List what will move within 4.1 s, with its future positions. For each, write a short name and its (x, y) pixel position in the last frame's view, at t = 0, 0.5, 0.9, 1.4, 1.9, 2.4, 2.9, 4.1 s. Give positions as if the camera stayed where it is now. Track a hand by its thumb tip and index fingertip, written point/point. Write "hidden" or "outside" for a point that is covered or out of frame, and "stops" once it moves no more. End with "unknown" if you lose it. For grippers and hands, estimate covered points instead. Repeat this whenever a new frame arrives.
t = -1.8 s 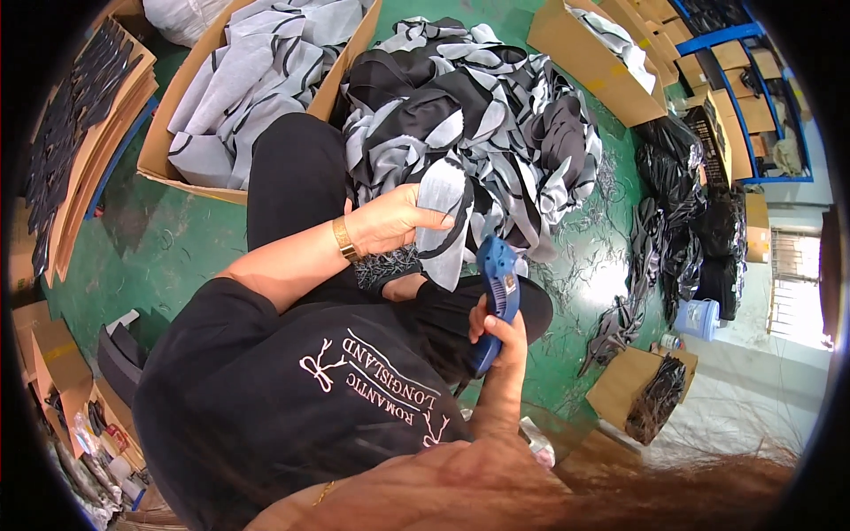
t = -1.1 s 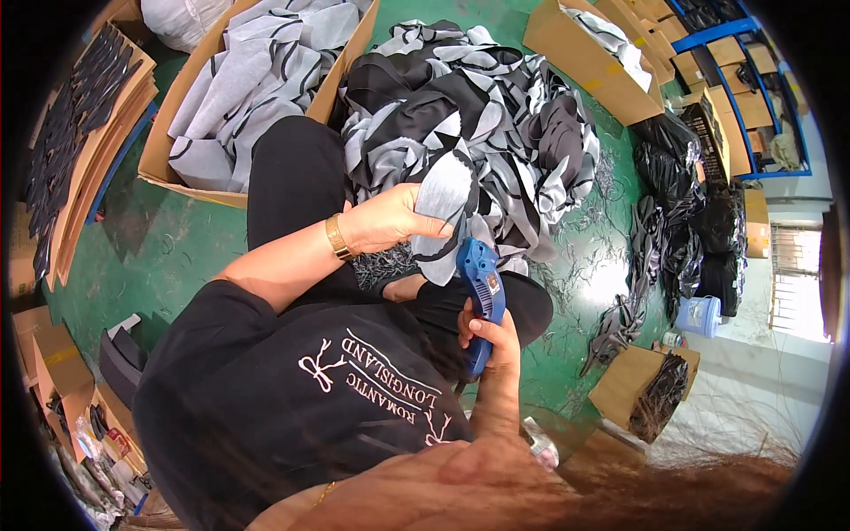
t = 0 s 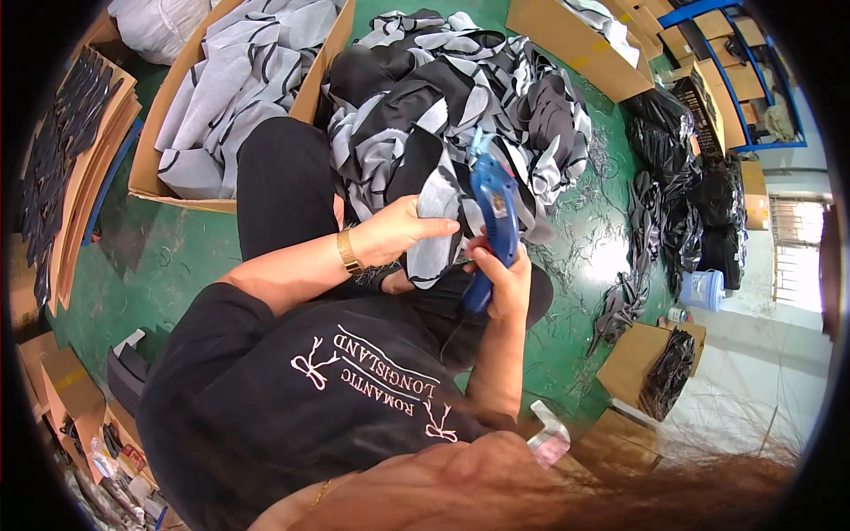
blue electric scissors: (498, 222) (490, 298) (485, 299) (480, 293) (501, 259) (480, 215) (478, 282) (475, 276)
grey and black fabric piece: (436, 210) (437, 215) (435, 218) (440, 218) (445, 223) (433, 234) (412, 199) (407, 225)
left hand: (455, 226)/(463, 221) (448, 213)/(454, 201) (450, 216)/(456, 201) (450, 225)/(460, 206) (450, 239)/(467, 213) (446, 220)/(455, 221) (428, 201)/(432, 195) (413, 231)/(424, 221)
right hand: (478, 252)/(484, 233) (485, 324)/(475, 310) (477, 329)/(470, 313) (472, 327)/(460, 311) (493, 291)/(481, 273) (464, 245)/(473, 230) (469, 307)/(472, 291) (463, 307)/(464, 288)

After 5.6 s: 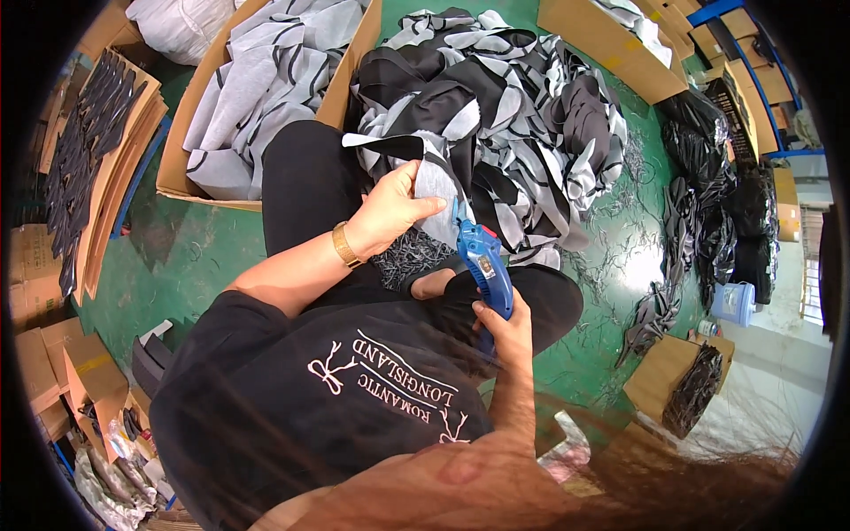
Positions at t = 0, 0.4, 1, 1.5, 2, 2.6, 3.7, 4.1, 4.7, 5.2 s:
blue electric scissors: (489, 276) (508, 263) (568, 259) (566, 240) (559, 231) (521, 214) (544, 222) (530, 215) (559, 218) (488, 214)
grey and black fabric piece: (428, 186) (434, 197) (256, 84) (237, 133) stops
grey and black fabric piece: hidden hidden hidden (408, 150) (415, 158) (480, 225) (455, 220) (435, 257) (455, 257) (440, 195)
left hand: (445, 202)/(448, 177) (440, 210)/(451, 188) (253, 79)/(244, 64) (427, 164)/(426, 162) (429, 180)/(433, 172) (468, 246)/(492, 242) (430, 175)/(443, 177) (484, 251)/(493, 228) (429, 253)/(448, 257) (455, 211)/(464, 209)
right hand: (476, 306)/(482, 291) (491, 296)/(493, 279) (552, 277)/(549, 264) (560, 264)/(548, 248) (556, 258)/(541, 242) (519, 234)/(503, 214) (528, 280)/(527, 254) (513, 259)/(522, 220) (545, 240)/(536, 217) (464, 248)/(485, 228)

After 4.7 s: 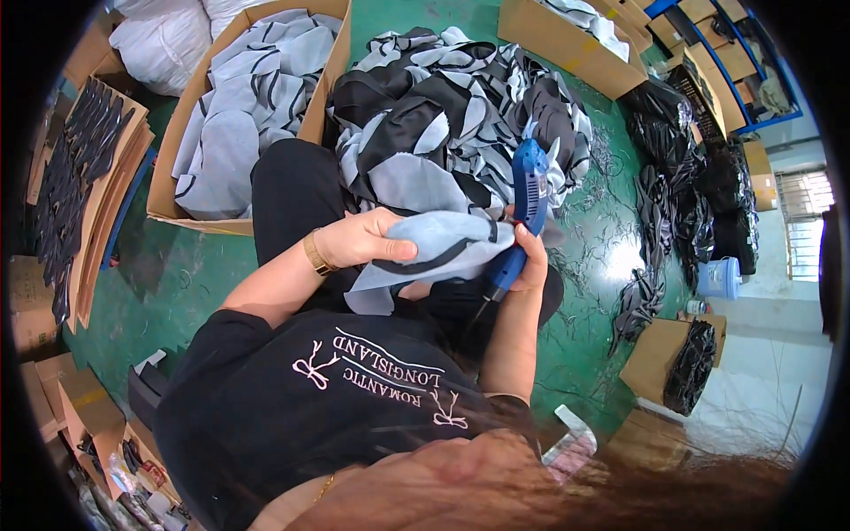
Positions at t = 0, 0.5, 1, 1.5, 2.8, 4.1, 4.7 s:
blue electric scissors: (529, 206) (463, 210) (491, 251) (475, 266) (484, 219) (492, 270) (500, 262)
grey and black fabric piece: (436, 250) (417, 197) (402, 171) (411, 177) (429, 206) (426, 197) (431, 214)
left hand: (411, 243)/(429, 248) (432, 208)/(439, 207) (423, 185)/(427, 187) (427, 191)/(433, 186) (436, 201)/(442, 195) (432, 211)/(439, 198) (431, 234)/(443, 219)
right hand: (517, 226)/(508, 209) (443, 243)/(461, 223) (476, 280)/(482, 263) (463, 294)/(469, 279) (469, 251)/(482, 237) (483, 303)/(485, 284) (489, 297)/(489, 278)

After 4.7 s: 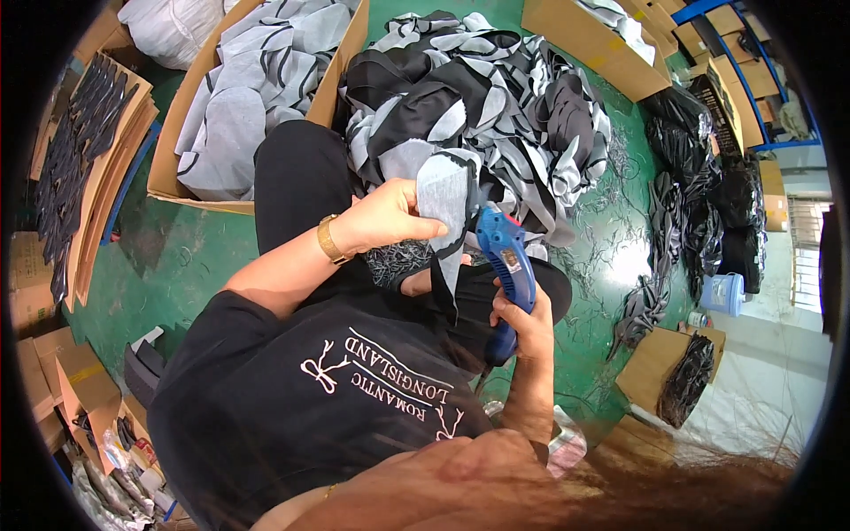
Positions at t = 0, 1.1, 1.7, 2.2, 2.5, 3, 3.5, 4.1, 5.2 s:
blue electric scissors: (513, 267) (494, 279) (498, 274) (513, 215) (500, 207) (512, 271) (496, 281) (516, 266) (500, 271)
grey and black fabric piece: (446, 212) (434, 192) (439, 206) (456, 226) (452, 231) (447, 208) (448, 223) (438, 215) (431, 220)
left hand: (444, 233)/(457, 218) (444, 190)/(449, 180) (447, 207)/(453, 199) (458, 242)/(470, 221) (469, 217)/(479, 209) (463, 190)/(470, 176) (466, 208)/(477, 190) (450, 179)/(460, 183) (444, 214)/(439, 206)
right hand: (498, 303)/(500, 282) (484, 313)/(487, 292) (488, 309)/(492, 289) (483, 250)/(499, 236) (468, 243)/(487, 230) (501, 303)/(494, 284) (489, 312)/(480, 293) (497, 295)/(503, 277) (490, 303)/(494, 284)

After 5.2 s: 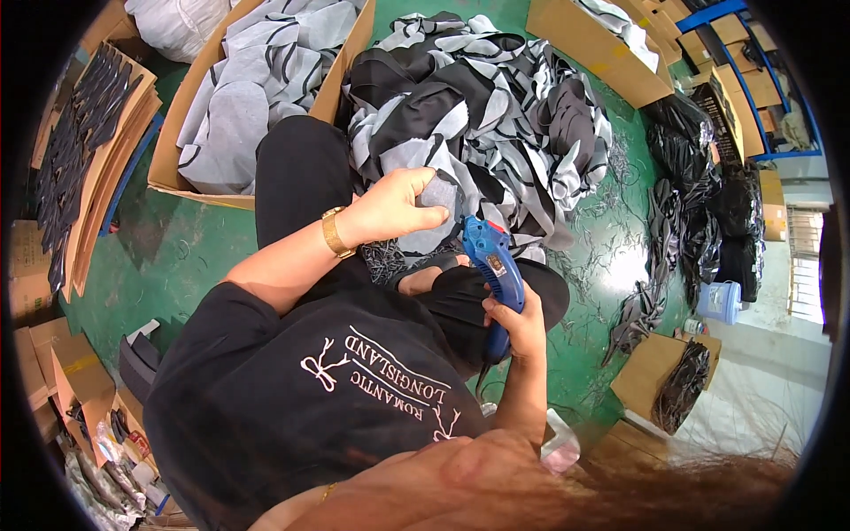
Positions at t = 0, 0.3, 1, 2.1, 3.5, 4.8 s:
blue electric scissors: (498, 272) (502, 279) (504, 217) (498, 272) (506, 208) (513, 222)
grey and black fabric piece: (430, 219) (423, 226) (448, 249) (443, 177) (464, 216) (460, 220)
left hand: (443, 214)/(439, 206) (430, 226)/(421, 216) (456, 255)/(459, 246) (469, 192)/(471, 177) (469, 244)/(483, 228) (470, 237)/(481, 229)
right hand: (487, 304)/(491, 286) (491, 310)/(492, 288) (478, 258)/(493, 240) (482, 304)/(489, 285) (480, 243)/(501, 224) (485, 258)/(499, 244)

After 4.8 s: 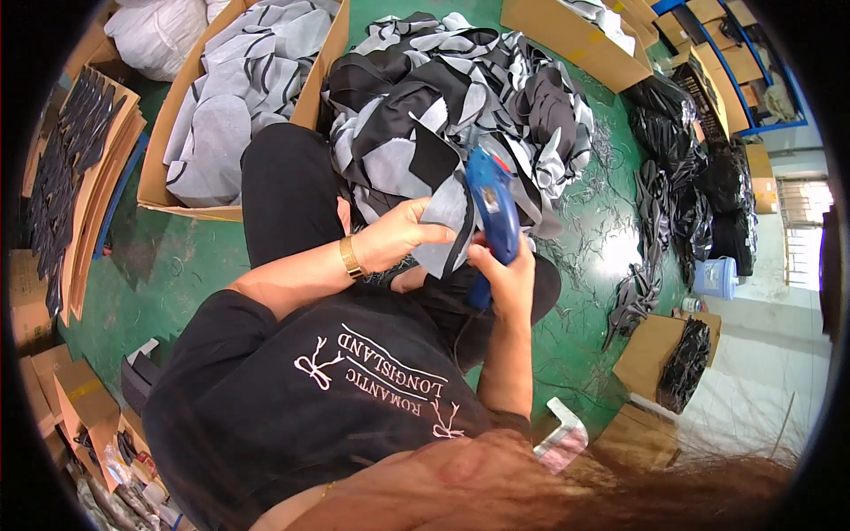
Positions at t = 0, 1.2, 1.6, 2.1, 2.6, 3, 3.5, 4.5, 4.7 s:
blue electric scissors: (495, 210) (483, 267) (489, 269) (516, 249) (483, 269) (491, 251) (535, 233) (502, 189) (498, 191)
grey and black fabric piece: (442, 212) (427, 215) (419, 234) (423, 240) (417, 228) (410, 222) (236, 90) (246, 121) (246, 121)
grey and black fabric piece: (392, 169) (392, 169) (392, 169) (392, 169) (392, 169) (392, 169) (392, 169) (484, 184) (472, 226)
left hand: (453, 228)/(464, 219) (431, 211)/(437, 205) (428, 224)/(437, 215) (431, 211)/(438, 215) (431, 206)/(433, 210) (418, 201)/(422, 204) (208, 103)/(196, 94) (456, 198)/(461, 192) (457, 218)/(465, 215)
right hand: (470, 248)/(484, 234) (475, 301)/(478, 282) (482, 302)/(482, 282) (495, 283)/(495, 263) (475, 303)/(476, 284) (480, 286)/(479, 265) (520, 260)/(517, 245) (490, 221)/(495, 199) (488, 221)/(493, 206)

